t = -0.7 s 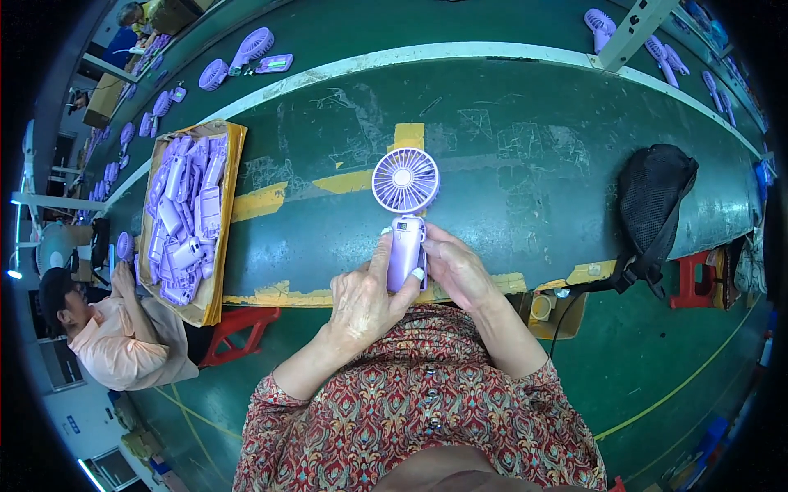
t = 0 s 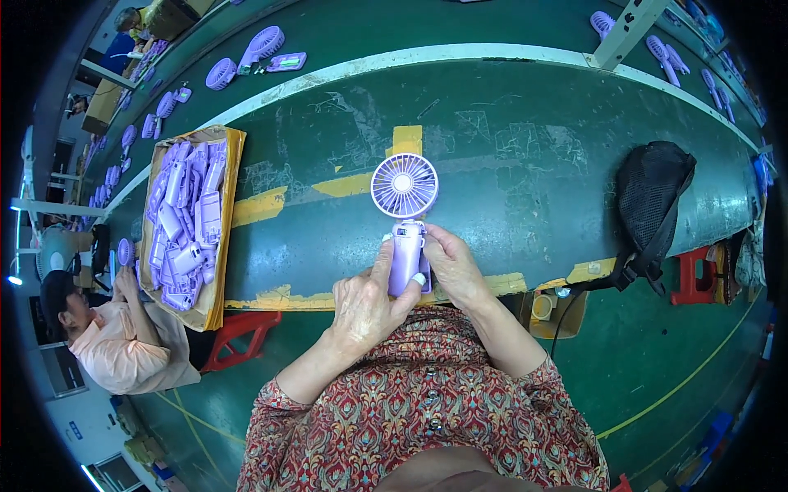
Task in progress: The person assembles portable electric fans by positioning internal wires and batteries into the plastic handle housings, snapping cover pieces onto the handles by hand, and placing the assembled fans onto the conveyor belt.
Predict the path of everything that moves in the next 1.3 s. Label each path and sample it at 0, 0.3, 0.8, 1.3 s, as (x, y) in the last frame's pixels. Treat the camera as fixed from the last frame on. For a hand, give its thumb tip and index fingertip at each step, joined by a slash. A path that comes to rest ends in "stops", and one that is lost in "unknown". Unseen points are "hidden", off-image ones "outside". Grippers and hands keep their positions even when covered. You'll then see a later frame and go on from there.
right hand: (422, 238)/(405, 229) (421, 243)/(405, 227) (418, 263)/(400, 228) (405, 253)/(400, 232)

